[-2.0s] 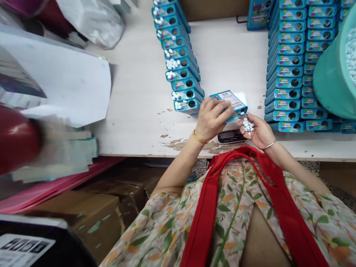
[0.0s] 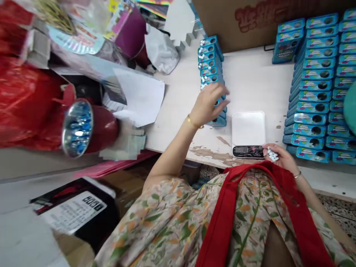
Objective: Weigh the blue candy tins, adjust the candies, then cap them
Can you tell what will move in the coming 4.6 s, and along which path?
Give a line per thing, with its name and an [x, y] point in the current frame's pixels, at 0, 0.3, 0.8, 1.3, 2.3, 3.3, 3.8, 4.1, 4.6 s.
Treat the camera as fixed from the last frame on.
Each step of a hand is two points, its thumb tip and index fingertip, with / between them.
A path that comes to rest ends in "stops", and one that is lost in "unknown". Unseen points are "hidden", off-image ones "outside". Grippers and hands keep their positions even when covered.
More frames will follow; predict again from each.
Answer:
blue candy tin: [219, 122] [218, 119] [253, 125] [247, 125] stops
handful of white candies: [273, 154] [266, 157] [272, 167] [274, 162] [262, 122] [278, 162] [267, 161] stops
left hand: [232, 100]/[233, 94] [218, 124]/[217, 123] [253, 128]/[256, 121] [216, 125]/[217, 120] [231, 132]/[234, 124] [222, 133]/[227, 119] [237, 132]/[239, 122] [238, 128]/[240, 125] [251, 126]/[253, 116]
right hand: [269, 147]/[265, 146] [263, 151]/[260, 151] [268, 158]/[264, 156] [270, 153]/[265, 152] [249, 122]/[251, 122] [269, 151]/[268, 147] [260, 151]/[258, 151] [256, 151]/[255, 151] [258, 151]/[255, 153]

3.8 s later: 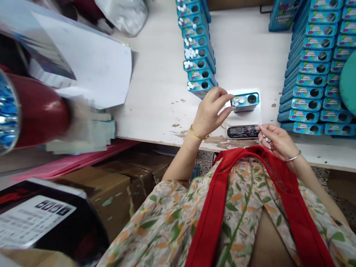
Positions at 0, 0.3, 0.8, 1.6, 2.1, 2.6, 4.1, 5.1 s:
blue candy tin: [245, 102] [245, 102] [247, 101] [286, 19] [282, 27] stops
blue candy tin: [201, 88] [201, 88] [201, 88] [201, 88] [211, 89] [251, 103] [244, 100] [243, 101]
handful of white candies: [266, 138] [263, 138] [264, 139] [262, 139] [261, 139] [272, 144] hidden hidden
left hand: [235, 108]/[236, 98] [235, 104]/[237, 101] [251, 100]/[252, 89] [279, 35]/[285, 11] [209, 93]/[210, 93] [250, 103]/[252, 99] [241, 120]/[240, 96] [242, 110]/[241, 91]
right hand: [260, 128]/[256, 130] [256, 127]/[252, 130] [257, 128]/[252, 133] [262, 131]/[258, 130] [257, 131]/[253, 131] [268, 135]/[263, 134] [249, 97]/[257, 100] [236, 90]/[241, 93]

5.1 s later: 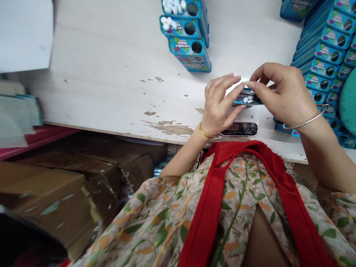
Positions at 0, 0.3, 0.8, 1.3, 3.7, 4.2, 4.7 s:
left hand: [246, 110]/[247, 86] [238, 109]/[235, 86] [230, 111]/[227, 89] [217, 114]/[217, 105] [216, 109]/[215, 98] [214, 110]/[215, 104] [219, 113]/[222, 107]
right hand: [244, 85]/[250, 90] [242, 82]/[249, 89] [260, 57]/[253, 72] [271, 114]/[268, 116] unknown

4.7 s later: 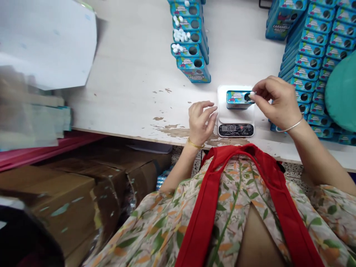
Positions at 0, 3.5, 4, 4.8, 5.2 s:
handful of white candies: hidden hidden hidden [255, 91] [263, 89]
left hand: [216, 114]/[218, 109] [218, 95]/[213, 87] [215, 98]/[214, 96] [213, 110]/[211, 109] [210, 108]/[209, 108]

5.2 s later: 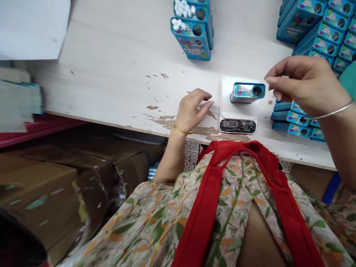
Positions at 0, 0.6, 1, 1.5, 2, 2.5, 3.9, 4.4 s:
blue candy tin: [248, 93] [248, 93] [248, 93] [248, 93] [273, 71] [292, 38] stops
handful of white candies: [274, 87] [291, 86] [272, 85] hidden hidden hidden [279, 130] [275, 93]
left hand: [213, 102]/[211, 101] [211, 102]/[209, 102] [212, 103]/[211, 102] [221, 99]/[220, 98] [267, 77]/[274, 61] [269, 45]/[270, 21] [206, 88]/[200, 86] [209, 94]/[205, 92]
right hand: [267, 83]/[266, 82] [275, 89]/[274, 87] [257, 90]/[257, 90] [258, 83]/[260, 84] [290, 120]/[281, 122] [281, 130]/[272, 131] [271, 132]/[268, 126] [263, 98]/[262, 94]

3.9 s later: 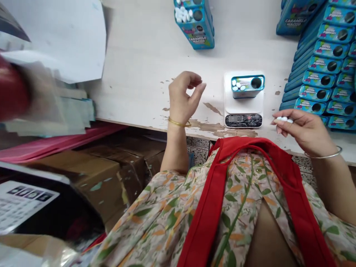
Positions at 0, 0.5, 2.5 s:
handful of white candies: [284, 119] [275, 77] [331, 44]
left hand: [206, 84]/[201, 82] [210, 89]/[207, 89] [220, 98]/[222, 99]
right hand: [274, 122]/[273, 116] [262, 85]/[260, 81] [304, 48]/[312, 42]

